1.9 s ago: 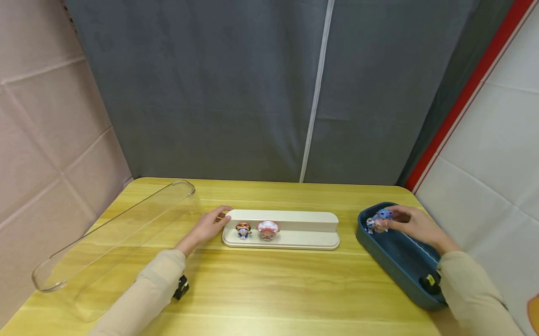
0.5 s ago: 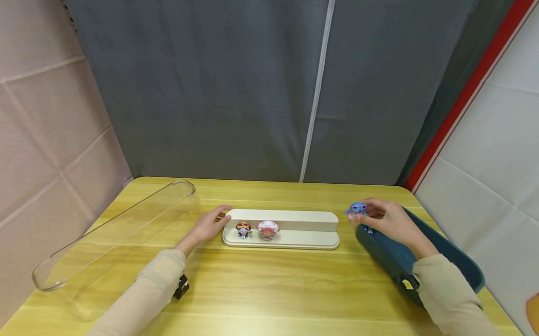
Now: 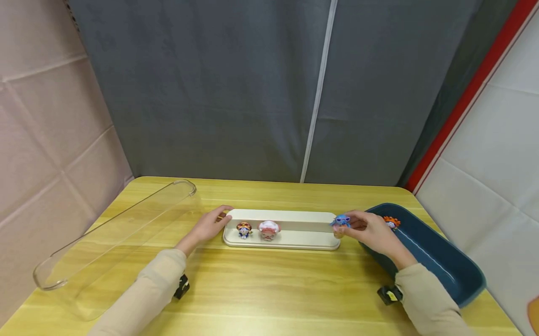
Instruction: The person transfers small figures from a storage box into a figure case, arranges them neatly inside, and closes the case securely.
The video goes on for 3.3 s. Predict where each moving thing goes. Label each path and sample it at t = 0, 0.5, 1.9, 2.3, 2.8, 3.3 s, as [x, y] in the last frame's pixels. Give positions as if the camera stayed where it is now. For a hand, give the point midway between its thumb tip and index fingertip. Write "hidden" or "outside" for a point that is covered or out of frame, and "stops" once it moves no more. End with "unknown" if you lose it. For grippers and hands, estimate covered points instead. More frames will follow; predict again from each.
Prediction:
blue-hooded pink figure: [340, 226] [324, 231] [296, 229] [295, 230] [295, 229] hidden
right hand: [341, 225] [323, 231] [295, 229] stops

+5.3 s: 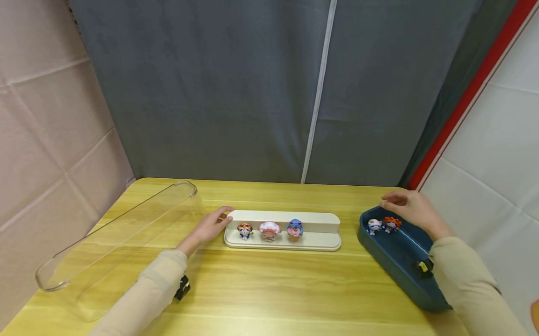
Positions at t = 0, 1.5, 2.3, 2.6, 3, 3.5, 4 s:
small white-hatted figure: [374, 227] [374, 226] [373, 227] [372, 227] [374, 227] [381, 220] [375, 210]
right hand: [384, 202] [377, 225] [375, 227] [374, 228] [375, 227] [382, 217] [376, 208]

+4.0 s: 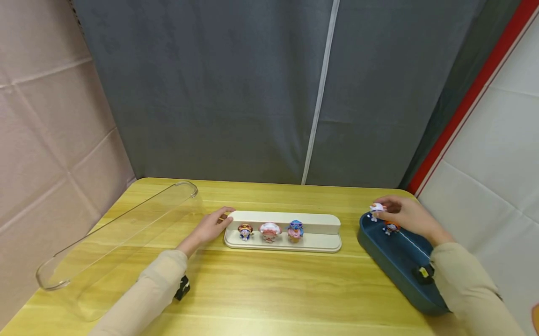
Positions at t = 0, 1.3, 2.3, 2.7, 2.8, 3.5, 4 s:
small white-hatted figure: [376, 212] [335, 224] [316, 236] [314, 236] [314, 236] [314, 236] hidden
right hand: [376, 210] [334, 225] [314, 236] stops

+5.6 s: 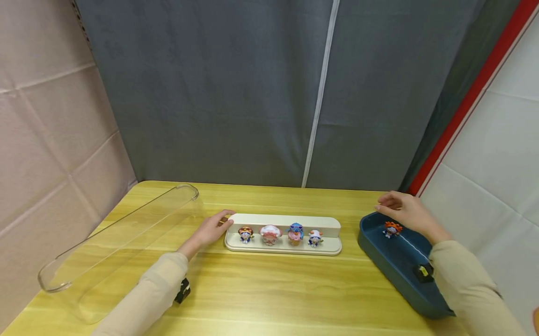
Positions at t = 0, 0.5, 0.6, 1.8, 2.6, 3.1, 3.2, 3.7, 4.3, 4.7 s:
small orange-hatted figure: [392, 230] [392, 230] [392, 230] [390, 229] [390, 229] [390, 228] [390, 226] [392, 220] [382, 217] [373, 217]
right hand: [379, 207] [390, 213] [391, 214] [394, 228] [392, 229] [392, 227] [391, 226] [392, 220] [382, 216] [372, 216]

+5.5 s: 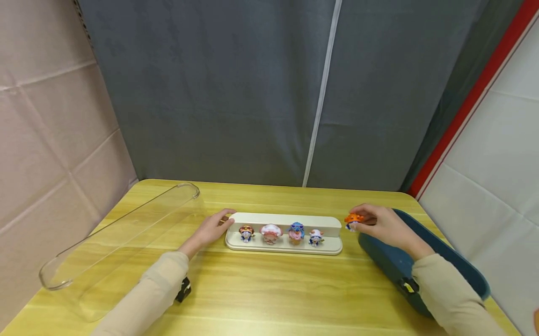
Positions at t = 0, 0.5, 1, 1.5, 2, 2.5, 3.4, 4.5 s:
small orange-hatted figure: [353, 221] [342, 231] [335, 237] [332, 237] stops
right hand: [351, 222] [340, 231] [334, 237] [331, 238] [330, 238] [334, 239] [340, 251] [341, 252]

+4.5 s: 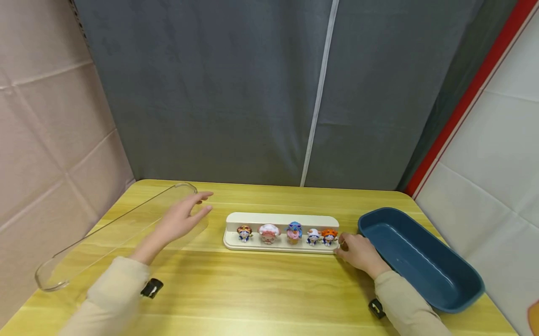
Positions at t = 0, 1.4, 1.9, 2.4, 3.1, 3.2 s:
clear plastic case cover: [123, 245] [125, 244] [126, 244] [130, 237] [140, 201] hidden
left hand: [210, 201] [145, 225] [145, 225] [149, 219] [157, 189] unknown

